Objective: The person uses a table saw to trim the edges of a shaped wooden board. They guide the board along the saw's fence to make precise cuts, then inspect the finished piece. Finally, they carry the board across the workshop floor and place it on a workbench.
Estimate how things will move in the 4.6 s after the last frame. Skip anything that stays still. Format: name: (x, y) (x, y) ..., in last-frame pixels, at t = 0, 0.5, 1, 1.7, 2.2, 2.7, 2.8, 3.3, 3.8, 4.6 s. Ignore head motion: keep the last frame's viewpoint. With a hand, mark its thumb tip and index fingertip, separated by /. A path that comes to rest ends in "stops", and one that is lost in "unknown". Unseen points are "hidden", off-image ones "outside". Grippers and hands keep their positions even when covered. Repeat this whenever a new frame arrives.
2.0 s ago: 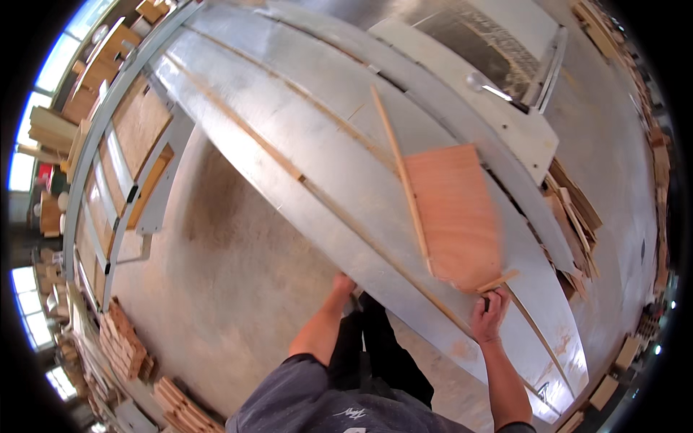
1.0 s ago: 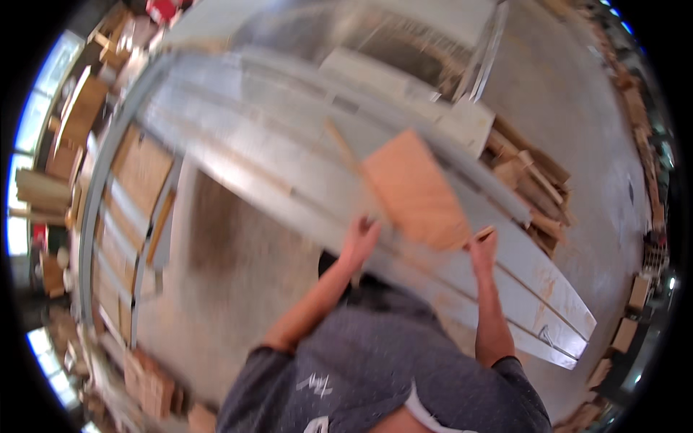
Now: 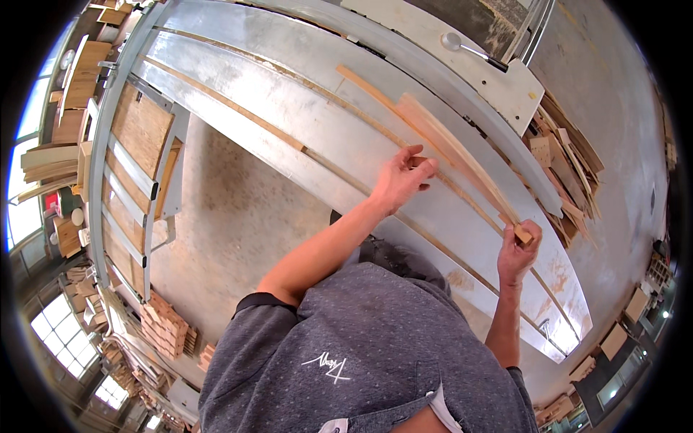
shaped wooden board with edge strips: (457, 158) (424, 172) (439, 152) (432, 136) (414, 120) (393, 106) (391, 104) (377, 95) (358, 84) (322, 62)
left hand: (433, 160)/(421, 150) (411, 178)/(410, 174) (425, 162)/(425, 173) (412, 150)/(409, 157) (392, 134)/(389, 140) (371, 117)/(369, 125) (368, 116)/(366, 124) (356, 105)/(355, 118) (334, 94)/(334, 106) (304, 77)/(281, 84)
right hand: (509, 228)/(523, 226) (476, 248)/(480, 230) (481, 205)/(483, 202) (461, 200)/(489, 163) (444, 190)/(471, 152) (425, 173)/(452, 133) (423, 171)/(450, 131) (410, 163)/(440, 123) (392, 147)/(419, 107) (351, 118)/(379, 79)

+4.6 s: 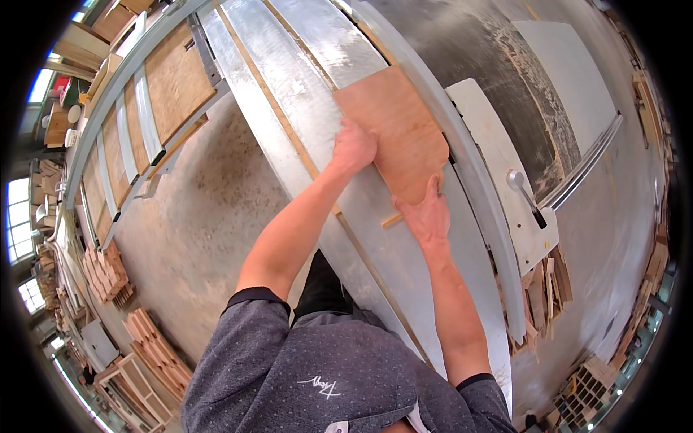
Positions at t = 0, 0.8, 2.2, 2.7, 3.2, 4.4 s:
shaped wooden board with edge strips: (396, 130) (382, 110) (423, 179) (448, 235) (463, 263) (471, 326)
left hand: (369, 132)/(343, 124) (374, 119)/(328, 102) (411, 196)/(371, 170) (434, 252)/(419, 227) (420, 254)/(415, 228) (456, 257)/(452, 246)
right hand: (396, 202)/(437, 177) (385, 179)/(427, 153) (421, 252)/(460, 227) (433, 286)/(457, 269) (445, 316)/(446, 312) (466, 375)/(466, 351)

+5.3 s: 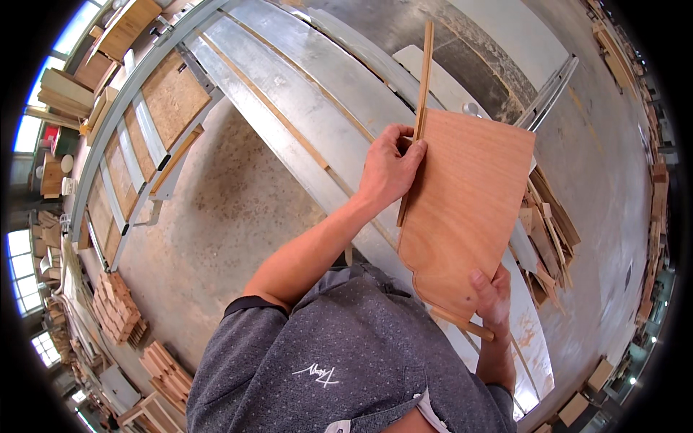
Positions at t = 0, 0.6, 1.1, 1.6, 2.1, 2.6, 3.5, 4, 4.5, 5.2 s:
shaped wooden board with edge strips: (463, 204) (464, 195) (434, 190) (435, 198) (436, 180) (415, 155) (370, 107) (353, 88) (343, 80) (334, 72)
left hand: (421, 141)/(412, 135) (411, 128)/(409, 134) (423, 180)/(415, 165) (414, 197)/(411, 197) (409, 185)/(404, 200) (399, 168)/(375, 163) (364, 124)/(328, 114) (346, 103)/(312, 96) (334, 96)/(303, 88) (324, 87)/(295, 81)
right hand: (474, 272)/(469, 251) (460, 275)/(462, 262) (457, 258)/(463, 231) (440, 264)/(467, 234) (446, 245)/(469, 223) (428, 218)/(450, 195) (384, 164)/(409, 143) (365, 142)/(391, 121) (355, 131)/(380, 110) (343, 122)/(369, 102)

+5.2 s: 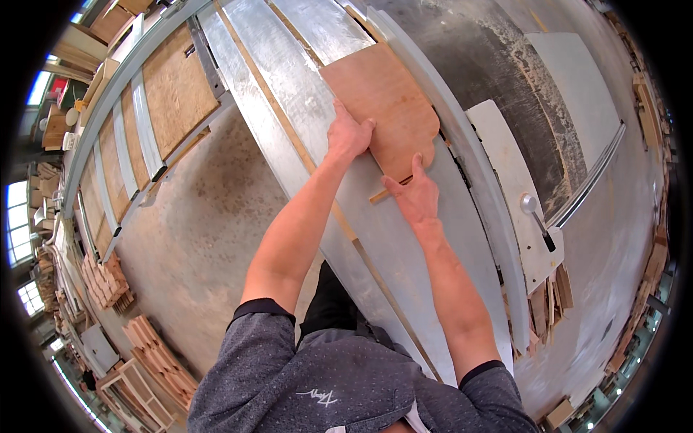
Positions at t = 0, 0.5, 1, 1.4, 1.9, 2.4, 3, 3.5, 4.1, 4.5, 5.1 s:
shaped wooden board with edge strips: (384, 107) (377, 97) (371, 88) (365, 81) (361, 77) (352, 66) (330, 48) (293, 88) (389, 242) (439, 340) (473, 395)
left hand: (368, 122)/(331, 101) (362, 112)/(330, 94) (359, 102)/(319, 87) (353, 95)/(314, 82) (348, 89)/(312, 75) (338, 77)/(305, 64) (316, 57)/(306, 62) (291, 109)/(288, 109) (269, 237)/(262, 200) (360, 306)/(380, 283) (413, 363)/(430, 343)
right hand: (384, 182)/(419, 157) (380, 169)/(413, 145) (375, 159)/(409, 135) (367, 152)/(402, 128) (365, 147)/(398, 122) (355, 131)/(388, 107) (334, 107)/(359, 84) (319, 173)/(357, 141) (367, 353)/(345, 313) (407, 417)/(389, 370) outside/(419, 414)

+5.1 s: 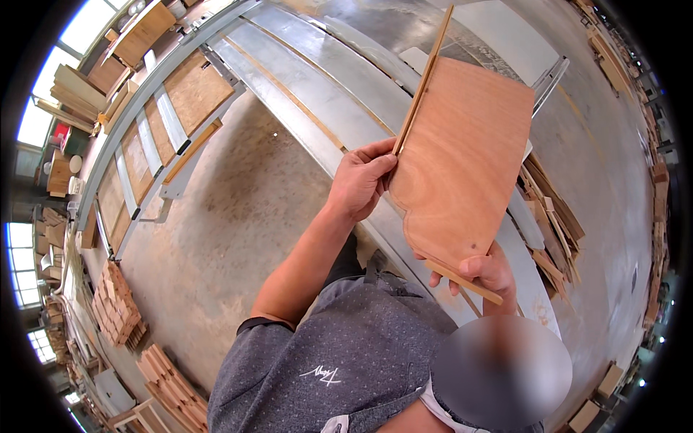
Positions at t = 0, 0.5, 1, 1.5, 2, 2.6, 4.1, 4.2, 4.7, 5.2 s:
shaped wooden board with edge strips: (461, 158) (457, 144) (439, 167) (422, 152) (417, 174) (408, 184) (416, 183) stops
left hand: (395, 153)/(403, 140) (393, 143)/(396, 134) (416, 182)/(417, 172) (404, 179)/(402, 164) (397, 197)/(393, 189) (402, 209)/(404, 216) (454, 157)/(428, 125) stops
right hand: (468, 266)/(435, 231) (469, 245)/(438, 217) (485, 242)/(458, 234) (498, 202)/(475, 199) (474, 205)/(467, 207) (460, 208)/(457, 210) (510, 182)/(510, 180) (510, 182)/(509, 180) (518, 179)/(520, 179) (524, 167)/(526, 170)

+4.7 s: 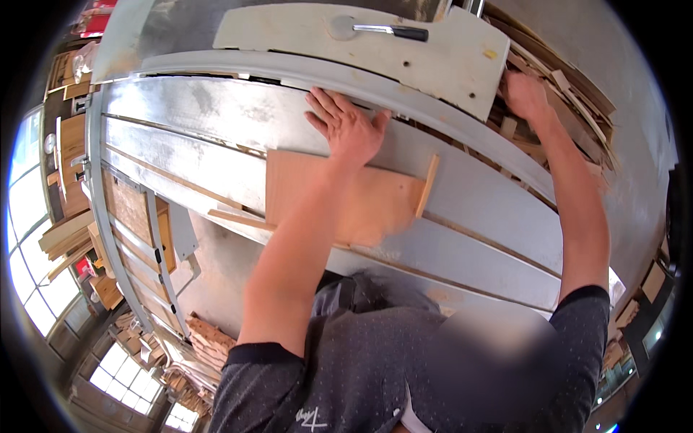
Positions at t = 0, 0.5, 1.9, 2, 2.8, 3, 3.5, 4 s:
right hand: (506, 82)/(510, 80) (509, 75)/(514, 75) (463, 189)/(470, 188) (462, 190)/(470, 188) (460, 200)/(466, 197) (463, 192)/(470, 189) (460, 200)/(465, 199) (462, 196)/(465, 196)

